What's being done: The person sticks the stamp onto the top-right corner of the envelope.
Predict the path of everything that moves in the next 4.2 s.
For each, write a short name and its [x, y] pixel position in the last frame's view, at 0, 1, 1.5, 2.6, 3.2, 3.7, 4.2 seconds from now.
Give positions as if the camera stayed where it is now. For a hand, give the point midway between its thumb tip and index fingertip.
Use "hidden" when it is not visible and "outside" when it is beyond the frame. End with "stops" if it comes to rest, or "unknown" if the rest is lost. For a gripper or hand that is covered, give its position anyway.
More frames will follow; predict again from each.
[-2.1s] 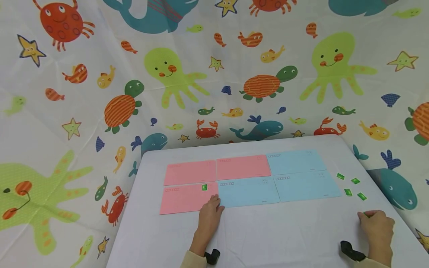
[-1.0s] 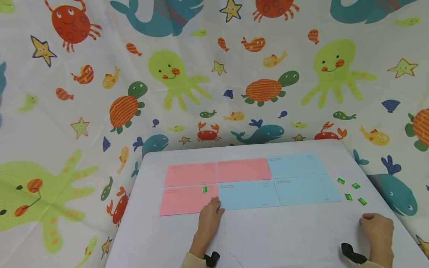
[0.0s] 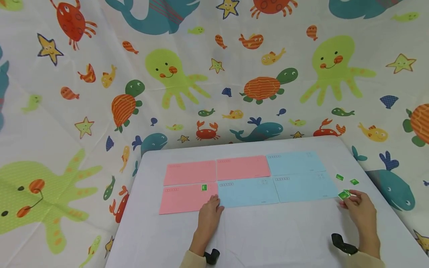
green postage stamp: [344, 195] [333, 193] [332, 193] [322, 186] [310, 183] [299, 180] [292, 179]
right hand: [349, 196] [337, 194] [332, 194] [321, 186] [309, 182] [299, 181] [292, 180]

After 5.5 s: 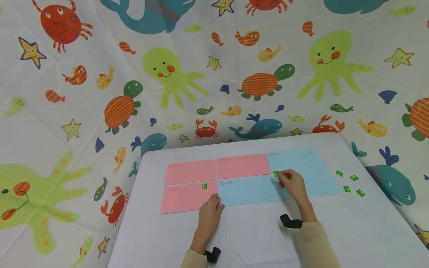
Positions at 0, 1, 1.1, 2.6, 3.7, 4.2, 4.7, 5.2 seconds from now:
green postage stamp: [276, 174] [266, 176] [265, 177] [258, 179] stops
right hand: [277, 175] [267, 177] [266, 177] [258, 181] [260, 179] [265, 177] [270, 176] [276, 177]

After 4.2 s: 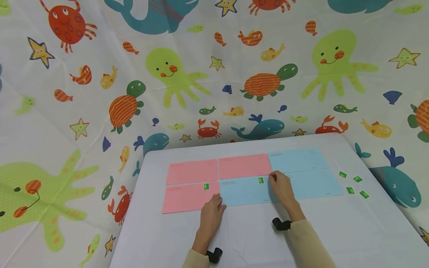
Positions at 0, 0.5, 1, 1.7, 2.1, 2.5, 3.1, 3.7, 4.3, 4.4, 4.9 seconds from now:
right hand: [268, 177] [272, 177] [279, 177] [287, 177] [293, 176] [300, 177] [314, 178] [324, 178] [334, 179] [335, 180] [342, 183]

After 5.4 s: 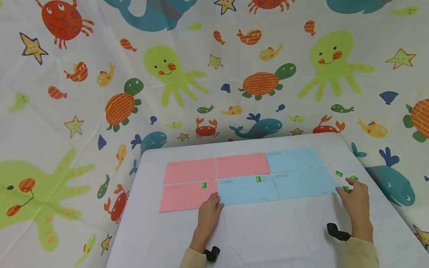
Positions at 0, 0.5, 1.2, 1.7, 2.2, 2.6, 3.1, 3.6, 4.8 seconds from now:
right hand: [343, 185] [345, 186] [351, 190] [349, 192] [348, 191] [348, 192] [349, 191] [352, 188] [344, 185]

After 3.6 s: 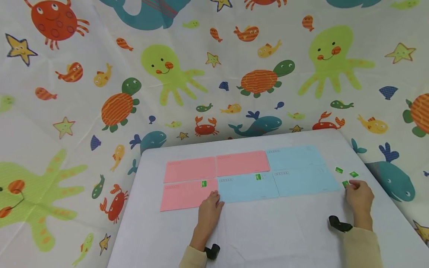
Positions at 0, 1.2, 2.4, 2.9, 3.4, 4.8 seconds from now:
green postage stamp: [346, 183] [344, 182] [336, 179] [331, 176] [331, 174] [317, 169]
left hand: [217, 200] [220, 196] [257, 193] [269, 192] [276, 192] [278, 194]
right hand: [351, 184] [343, 181] [334, 178] [332, 176] [332, 174] [318, 168]

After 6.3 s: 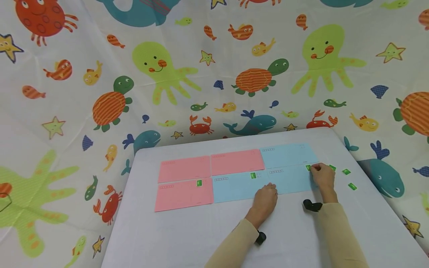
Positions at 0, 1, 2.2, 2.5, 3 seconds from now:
right hand: [310, 169] [316, 167] [336, 175] [340, 177] [347, 182]

